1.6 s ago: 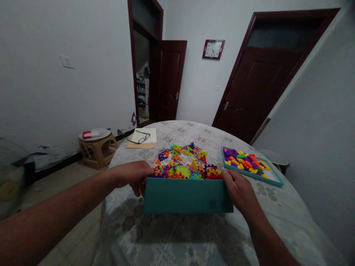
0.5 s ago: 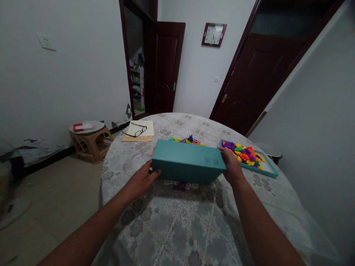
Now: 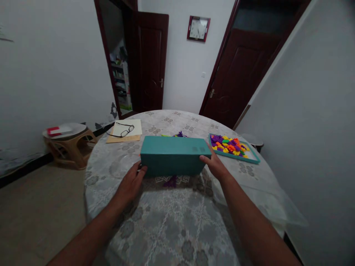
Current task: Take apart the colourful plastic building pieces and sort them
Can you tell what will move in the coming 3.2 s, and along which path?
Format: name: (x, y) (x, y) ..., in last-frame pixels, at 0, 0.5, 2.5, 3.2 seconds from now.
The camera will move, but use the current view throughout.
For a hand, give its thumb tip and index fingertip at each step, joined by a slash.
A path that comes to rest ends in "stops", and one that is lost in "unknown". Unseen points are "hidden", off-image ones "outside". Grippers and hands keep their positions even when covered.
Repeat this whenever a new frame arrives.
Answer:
teal cardboard box: (175, 154) (173, 153) (180, 134) (179, 127)
heap of flat colourful building pieces: (179, 134) hidden (164, 161) (168, 156)
left hand: (146, 166)/(146, 163) (144, 167)/(143, 161) (162, 184)/(154, 166) (170, 160)/(165, 148)
right hand: (199, 156)/(202, 142) (199, 145)/(198, 139) (205, 128)/(198, 131) (204, 126)/(197, 127)

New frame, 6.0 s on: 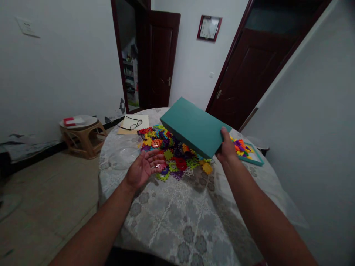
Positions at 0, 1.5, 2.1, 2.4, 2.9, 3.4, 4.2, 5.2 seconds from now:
teal cardboard box: (195, 127) (197, 181) (267, 154) (260, 160) (254, 158) (250, 160) (245, 161) (245, 164)
right hand: (221, 127)/(217, 130) (246, 215)/(244, 197) (284, 178)/(279, 179) (276, 178)/(273, 179) (271, 174)/(268, 175) (270, 172)/(268, 173) (260, 178)/(252, 177) (253, 178)/(251, 177)

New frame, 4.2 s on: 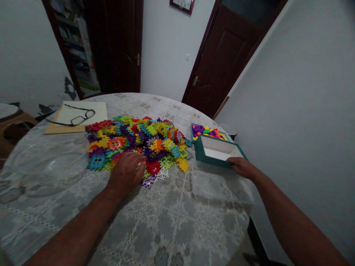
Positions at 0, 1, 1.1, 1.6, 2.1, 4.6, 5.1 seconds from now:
shallow teal box lid: (209, 133) (209, 133) (209, 133) (209, 133) (209, 133) hidden (206, 116)
bunch of colourful tube blocks: (206, 132) (206, 132) (206, 132) (206, 132) (206, 132) hidden (197, 116)
left hand: (144, 163)/(147, 160) (152, 169)/(154, 169) (153, 170)/(155, 170) (142, 168)/(146, 161) (142, 168)/(146, 164) (147, 166)/(146, 158) (148, 167)/(146, 157)
right hand: (234, 169)/(227, 168) (228, 170)/(225, 169) (226, 169)/(221, 160) (148, 149)/(145, 137) (147, 136)/(150, 127) unknown

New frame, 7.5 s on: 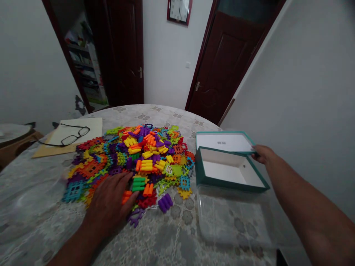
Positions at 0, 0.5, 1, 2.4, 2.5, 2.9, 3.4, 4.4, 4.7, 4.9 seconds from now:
shallow teal box lid: (224, 142) (215, 144) stops
heap of flat colourful building pieces: (128, 164) (128, 164) (128, 164) (128, 164) (128, 164) (128, 164) (139, 166) (141, 167) (142, 169) (142, 171)
bunch of colourful tube blocks: (147, 149) (147, 149) (147, 149) (147, 149) (147, 149) (147, 149) (151, 150) (154, 149) (152, 150) (150, 151)
left hand: (135, 191)/(134, 175) (135, 191)/(134, 177) (136, 191)/(135, 177) (137, 190)/(136, 180) (137, 191)/(136, 180) (139, 189)/(137, 176) (148, 158)/(145, 151) (139, 148)/(137, 146) (124, 155)/(126, 154) (115, 162)/(121, 157)
right hand: (248, 144)/(249, 146) (235, 154)/(237, 157) unknown

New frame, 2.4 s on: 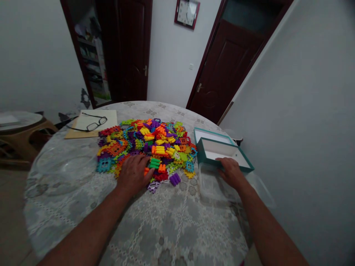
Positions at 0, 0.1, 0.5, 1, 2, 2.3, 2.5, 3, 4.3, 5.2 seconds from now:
round clear plastic bowl: (68, 172) (68, 172) (68, 172) (68, 172) (68, 172) (68, 172) (68, 172) (68, 172) (68, 172) (61, 179)
heap of flat colourful building pieces: (144, 148) (144, 148) (144, 148) (152, 151) (154, 151) (155, 154) (155, 155) (154, 152) (156, 153) (151, 150)
bunch of colourful tube blocks: (156, 138) (156, 138) (156, 138) (162, 139) (164, 139) (163, 138) stops
left hand: (153, 168)/(151, 160) (152, 168)/(151, 160) (154, 167)/(152, 158) (160, 144)/(158, 139) (152, 136)/(150, 135) (142, 140)/(142, 140) (135, 145)/(138, 142) (158, 154)/(159, 146) (144, 148)/(138, 143) (97, 173)/(92, 158)
right hand: (221, 169)/(217, 161) (221, 169)/(217, 159) (164, 184)/(160, 170) (153, 180)/(151, 166) (157, 175)/(154, 164) (161, 171)/(157, 162) (162, 171)/(159, 162) (160, 175)/(158, 165) (160, 174)/(158, 165) (161, 174)/(161, 163)

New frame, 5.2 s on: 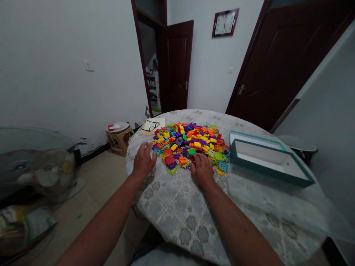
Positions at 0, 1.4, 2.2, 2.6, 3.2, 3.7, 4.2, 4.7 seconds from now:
round clear plastic bowl: (139, 154) (295, 178) (330, 210) (324, 207) stops
orange tube block: (183, 160) (183, 160) (183, 160) (183, 160) hidden hidden (179, 152) (182, 148)
left hand: (154, 152)/(152, 143) (281, 186)/(283, 186) (297, 200)/(316, 199) (208, 166)/(212, 164) (186, 162)/(188, 160) (184, 160)/(187, 159) (178, 147)/(181, 147) (185, 148)/(187, 146)

